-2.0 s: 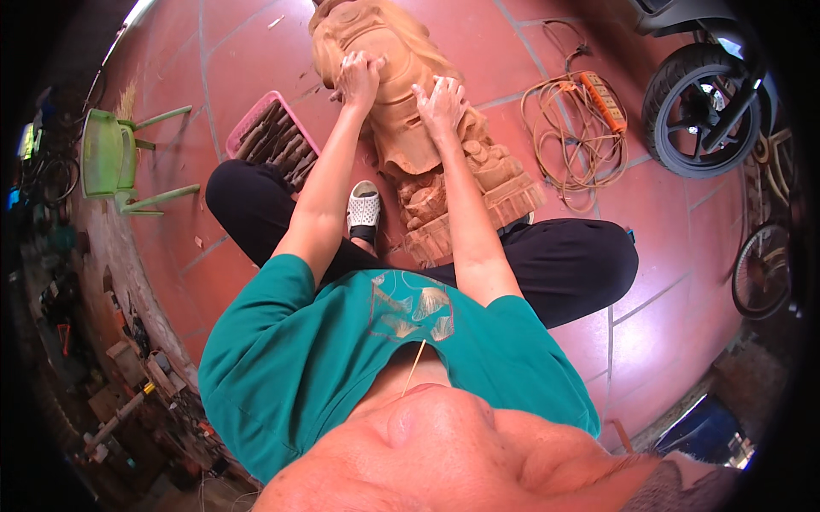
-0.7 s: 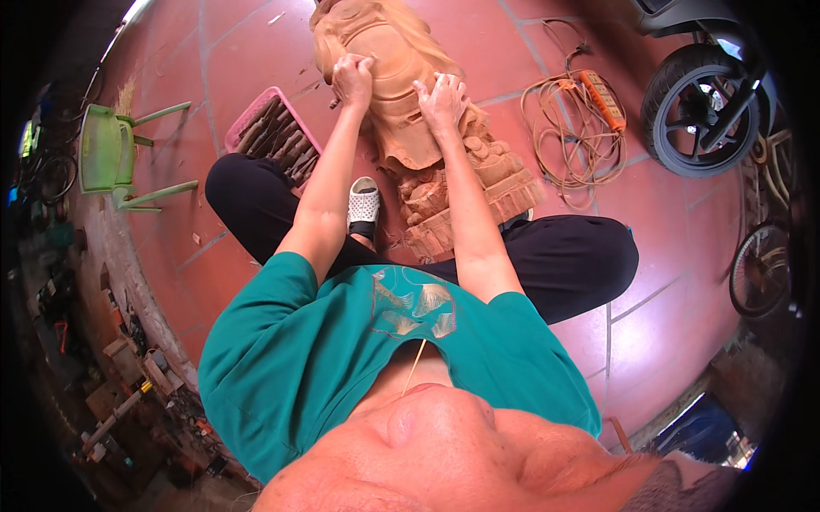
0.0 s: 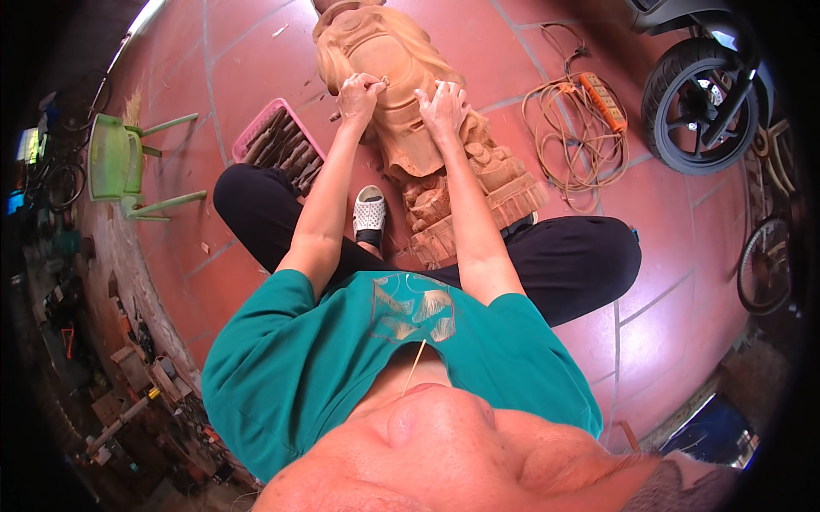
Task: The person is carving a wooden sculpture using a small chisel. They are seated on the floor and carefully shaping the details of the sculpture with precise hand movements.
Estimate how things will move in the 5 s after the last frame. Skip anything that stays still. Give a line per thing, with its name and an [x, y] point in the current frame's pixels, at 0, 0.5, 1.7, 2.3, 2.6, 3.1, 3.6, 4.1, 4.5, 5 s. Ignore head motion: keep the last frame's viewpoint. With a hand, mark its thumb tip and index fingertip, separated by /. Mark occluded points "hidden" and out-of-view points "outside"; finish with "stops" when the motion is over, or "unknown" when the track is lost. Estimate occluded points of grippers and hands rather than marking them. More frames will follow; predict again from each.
small dark metal carving chisel: [359, 99] [361, 92] [378, 74] [361, 81] [377, 64] [364, 76] [355, 83] [372, 66] [370, 60] [361, 82]
left hand: [381, 80]/[374, 83] [387, 74]/[378, 77] [404, 61]/[395, 62] [393, 76]/[388, 74] [396, 57]/[392, 57] [393, 69]/[388, 69] [384, 79]/[380, 78] [399, 54]/[394, 55] [398, 53]/[392, 52] [393, 70]/[386, 69]

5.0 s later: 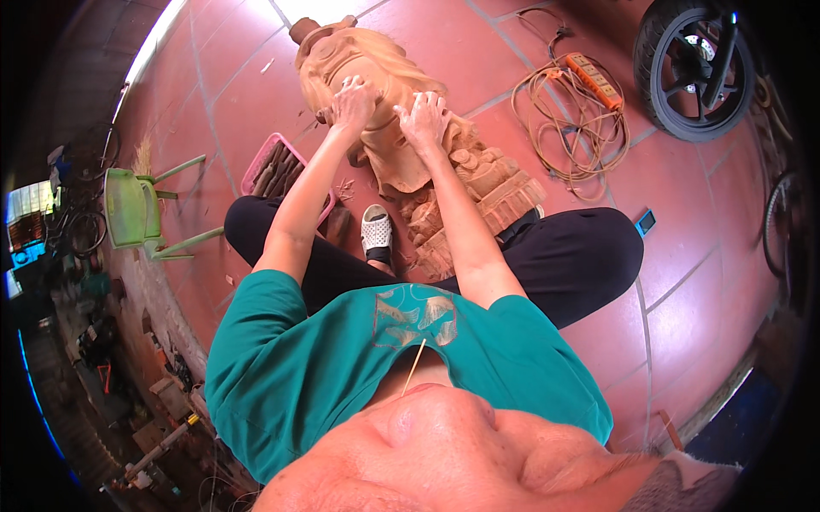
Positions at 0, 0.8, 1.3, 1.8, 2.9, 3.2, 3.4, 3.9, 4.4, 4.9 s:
small dark metal carving chisel: [348, 106] [311, 115] [382, 118] [406, 86] [406, 88] [393, 89] [406, 90] [393, 87] [394, 93] [395, 95]
left hand: [377, 89]/[371, 89] [330, 101]/[331, 95] [381, 113]/[379, 99] [356, 123]/[341, 119] [361, 125]/[341, 122] stops
right hand: [397, 108]/[417, 96] [402, 103]/[418, 91] [379, 107]/[378, 100] [389, 97]/[394, 90] [377, 99]/[386, 93] [370, 88]/[375, 85] [375, 95]/[382, 90] [366, 93]/[373, 90] [365, 95]/[371, 92] [369, 100]/[375, 94]

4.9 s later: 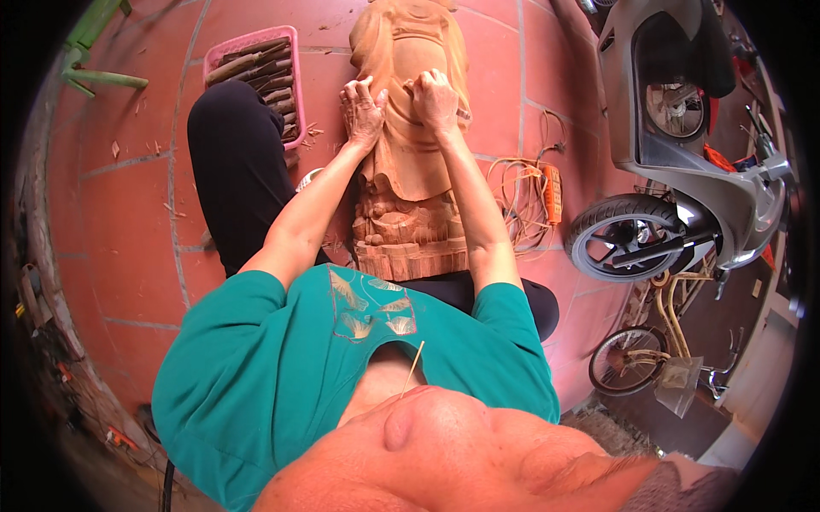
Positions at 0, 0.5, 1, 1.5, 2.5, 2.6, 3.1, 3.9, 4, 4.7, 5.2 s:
small dark metal carving chisel: [433, 99] [423, 81] [424, 85] [424, 71] [421, 63] [419, 65] [421, 46] [420, 79] [417, 73] [461, 108] [436, 90]
right hand: [410, 82]/[418, 82] [397, 68]/[404, 64] [399, 71]/[408, 66] [402, 53]/[405, 51] [396, 43]/[401, 42] [394, 47]/[400, 47] [398, 35]/[399, 34] [397, 62]/[401, 62] [396, 53]/[400, 55] [439, 95]/[442, 94] [415, 76]/[419, 77]

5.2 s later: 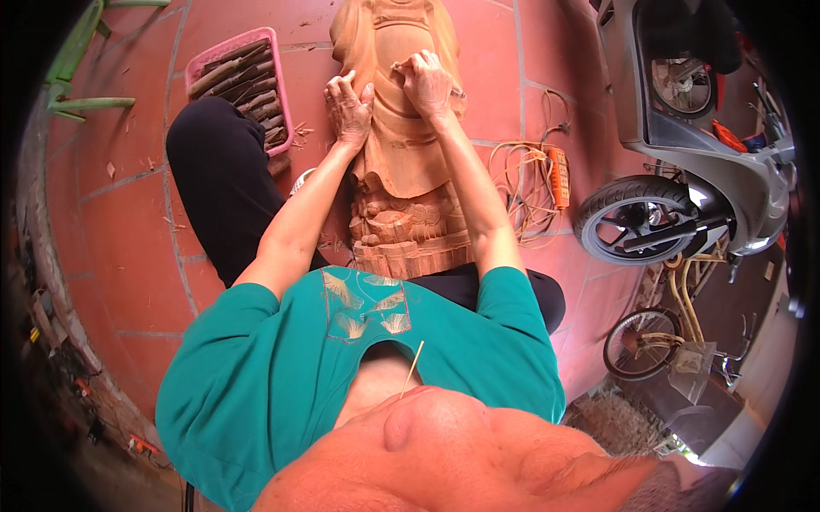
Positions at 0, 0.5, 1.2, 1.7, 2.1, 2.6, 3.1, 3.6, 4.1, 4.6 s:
small dark metal carving chisel: [427, 79] [424, 80] [415, 79] [430, 91] [440, 93] [439, 86] [428, 87] [431, 86] [450, 100] [452, 91]
right hand: [403, 67]/[408, 68] [394, 71]/[403, 71] [385, 67]/[391, 67] [404, 74]/[408, 75] [413, 79]/[421, 79] [413, 64]/[424, 67] [405, 71]/[413, 72] [399, 73]/[409, 74] [422, 81]/[431, 80] [419, 76]/[430, 78]

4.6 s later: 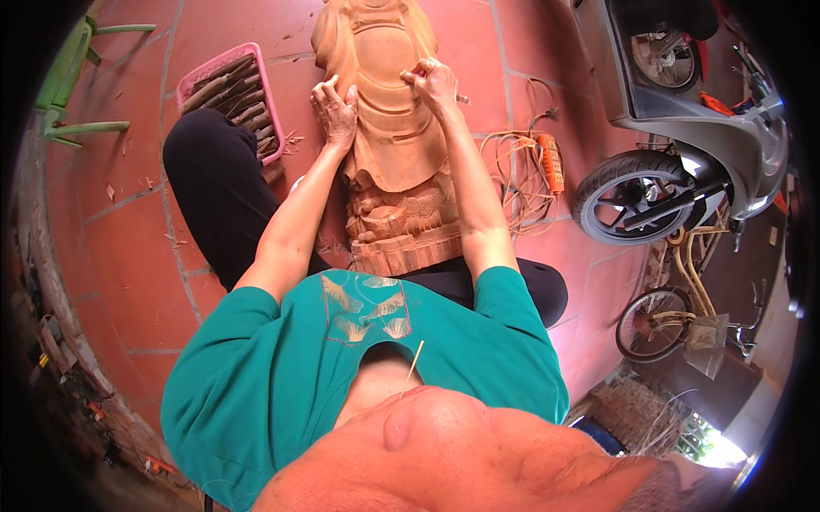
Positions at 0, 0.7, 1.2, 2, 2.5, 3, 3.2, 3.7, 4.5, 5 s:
small dark metal carving chisel: [436, 87] [440, 80] [440, 79] [427, 89] [434, 87] [429, 88] [423, 84] [424, 88] [401, 68] [414, 77]
right hand: [402, 75]/[413, 76] [407, 68]/[415, 67] [411, 64]/[420, 65] [395, 75]/[403, 76] [404, 70]/[412, 72] [397, 73]/[407, 73] [391, 74]/[400, 73] [391, 79]/[399, 77] [369, 71]/[374, 71] [384, 75]/[384, 77]

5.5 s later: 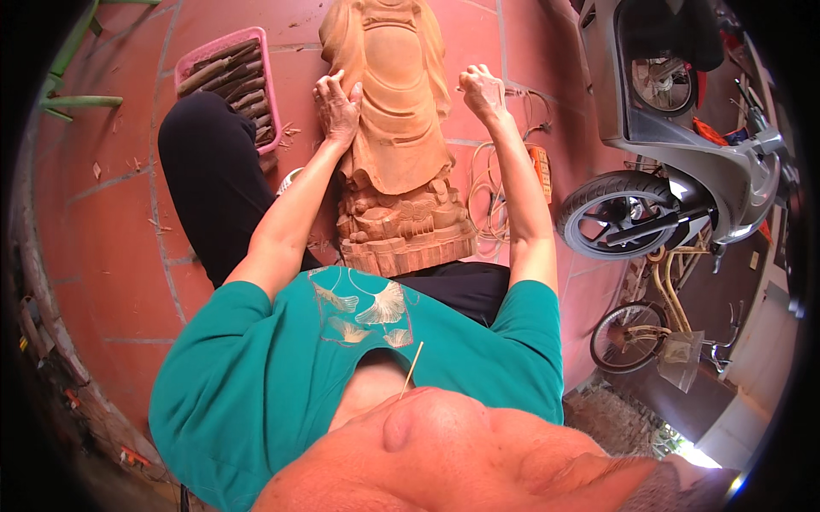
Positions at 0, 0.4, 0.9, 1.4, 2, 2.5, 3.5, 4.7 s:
small dark metal carving chisel: [491, 91] [438, 82] [441, 82] [438, 76] [482, 80] [440, 113] [376, 62] [379, 35]
left hand: [359, 84]/[340, 72] [357, 84]/[338, 71] [357, 85]/[338, 72] [354, 82]/[335, 71] [359, 84]/[340, 72] [352, 80]/[340, 66] [392, 71]/[393, 63] [404, 36]/[399, 38]
right hand: [459, 82]/[459, 82] [414, 83]/[406, 82] [416, 82]/[407, 85] [418, 79]/[406, 85] [459, 71]/[454, 70] [454, 92]/[453, 87] [428, 123]/[433, 118] [425, 121]/[426, 114]

